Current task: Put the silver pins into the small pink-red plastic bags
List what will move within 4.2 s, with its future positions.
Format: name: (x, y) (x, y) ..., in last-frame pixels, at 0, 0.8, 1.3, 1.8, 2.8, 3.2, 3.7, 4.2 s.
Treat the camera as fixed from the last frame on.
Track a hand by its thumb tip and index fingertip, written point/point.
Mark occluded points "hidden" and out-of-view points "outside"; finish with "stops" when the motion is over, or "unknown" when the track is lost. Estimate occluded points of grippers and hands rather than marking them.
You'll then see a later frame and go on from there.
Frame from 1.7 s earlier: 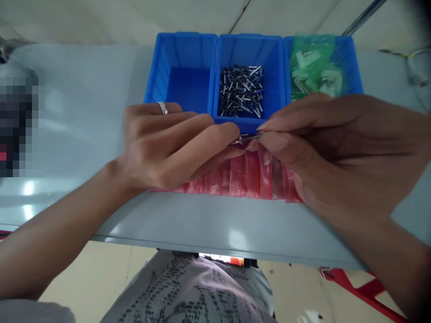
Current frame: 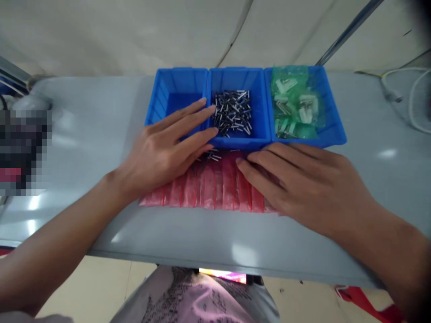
silver rivet pin: hidden hidden hidden hidden (230, 150) (239, 109) hidden hidden
left hand: (203, 149)/(223, 135) (204, 146)/(218, 134) (202, 148)/(222, 136) (201, 146)/(218, 131) (207, 151)/(208, 144) (204, 148)/(207, 126) (192, 135)/(201, 129) (217, 164)/(220, 144)
right hand: (260, 164)/(243, 166) (272, 137)/(260, 135) (269, 159)/(249, 158) (255, 163)/(225, 156) (257, 147)/(250, 134) (271, 125)/(275, 94) (214, 177)/(207, 174) (249, 150)/(243, 147)

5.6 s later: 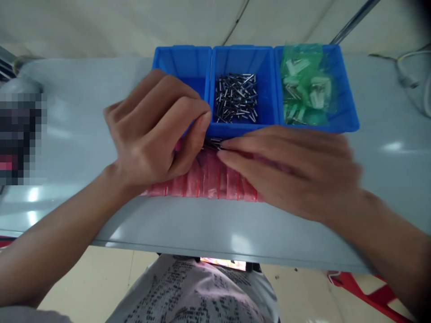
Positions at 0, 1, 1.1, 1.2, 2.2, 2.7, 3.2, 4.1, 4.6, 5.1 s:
silver rivet pin: hidden hidden hidden (241, 143) (255, 79) hidden hidden hidden hidden hidden
silver rivet pin: hidden hidden hidden hidden hidden (218, 150) (218, 150) (227, 147) (234, 144) (238, 140)
left hand: (192, 124)/(204, 118) (197, 129)/(202, 126) (200, 132)/(204, 128) (205, 138)/(207, 129) (199, 127)/(183, 144) (192, 128)/(177, 145) (193, 126)/(172, 148) (201, 128)/(168, 145) (218, 158)/(216, 128) (213, 144)/(212, 135)
right hand: (238, 160)/(219, 157) (238, 156)/(217, 146) (245, 150)/(221, 137) (249, 147)/(231, 131) (296, 94)/(295, 58) (231, 177)/(218, 171) (237, 171)/(218, 164) (237, 163)/(221, 160) (254, 135)/(243, 135) (257, 141)/(251, 128)

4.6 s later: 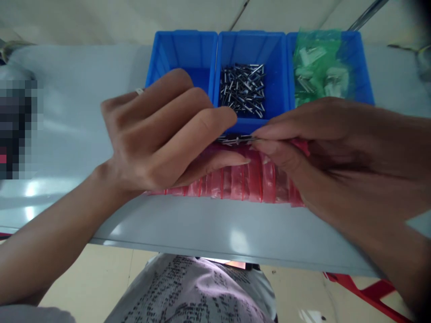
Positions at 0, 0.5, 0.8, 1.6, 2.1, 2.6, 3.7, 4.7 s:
left hand: (223, 156)/(222, 123) (218, 141)/(217, 130) (216, 147)/(211, 133) (195, 127)/(189, 131) (199, 126)/(188, 133) (220, 149)/(222, 132) (190, 129)/(200, 129) (210, 131)/(229, 107)
right hand: (267, 131)/(252, 131) (266, 137)/(262, 122) (268, 130)/(268, 120) (263, 145)/(244, 146) (263, 148)/(238, 142) (266, 137)/(246, 146) (262, 143)/(240, 142) (278, 120)/(268, 117)

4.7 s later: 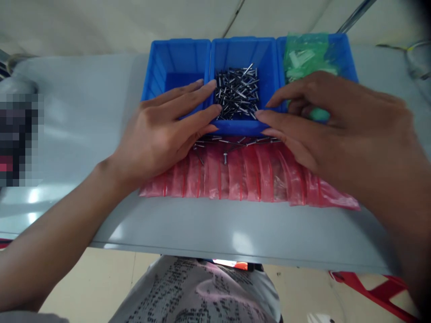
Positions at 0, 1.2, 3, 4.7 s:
silver rivet pin: (225, 156) (225, 156) (225, 156) (246, 137)
left hand: (207, 133)/(224, 109) (215, 144)/(234, 110) (189, 130)/(196, 128) (215, 149)/(224, 127)
right hand: (272, 120)/(263, 118) (250, 145)/(243, 151) (256, 151)/(234, 155) (257, 142)/(242, 143)

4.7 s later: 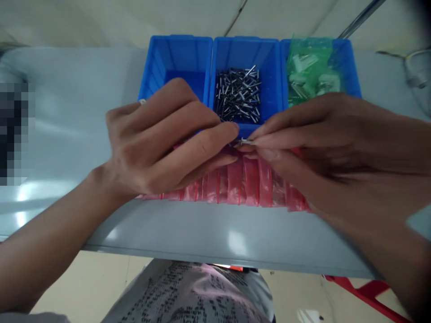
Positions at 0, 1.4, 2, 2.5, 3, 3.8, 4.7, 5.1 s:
silver rivet pin: hidden hidden hidden (257, 139) (242, 136) hidden hidden hidden
left hand: (214, 153)/(224, 130) (181, 140)/(202, 120) (184, 136)/(202, 124) (219, 165)/(225, 138) (201, 142)/(214, 129) (193, 134)/(200, 128) (198, 137)/(201, 133) (196, 140)/(199, 137)
right hand: (258, 148)/(242, 148) (258, 157)/(242, 154) (250, 157)/(228, 152) (256, 141)/(258, 114) (269, 138)/(260, 128) unknown

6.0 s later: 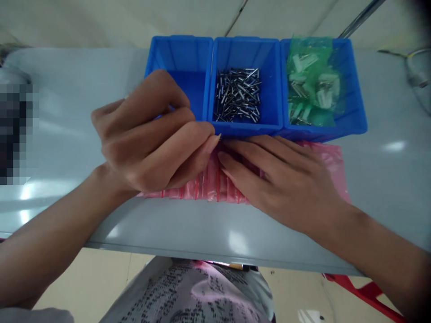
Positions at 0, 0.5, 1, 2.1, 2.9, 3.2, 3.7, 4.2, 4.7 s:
silver rivet pin: (226, 154) (224, 155) (229, 143) (235, 145) (236, 136) (233, 146) hidden hidden hidden
silver rivet pin: hidden hidden hidden hidden hidden hidden (259, 145) (247, 151) (238, 155)
left hand: (193, 142)/(201, 136) (190, 135)/(194, 131) (196, 137)/(198, 132) (217, 146)/(231, 130) (209, 143)/(209, 133) (216, 155)/(204, 149) (188, 132)/(193, 134) (201, 140)/(196, 139) (211, 134)/(194, 133)
right hand: (236, 166)/(222, 158) (235, 169)/(221, 166) (241, 167)/(228, 162) (250, 151)/(238, 122) (257, 136)/(264, 128) (259, 139)/(250, 137) (274, 147)/(246, 139) (268, 156)/(254, 163) (242, 164)/(225, 158)

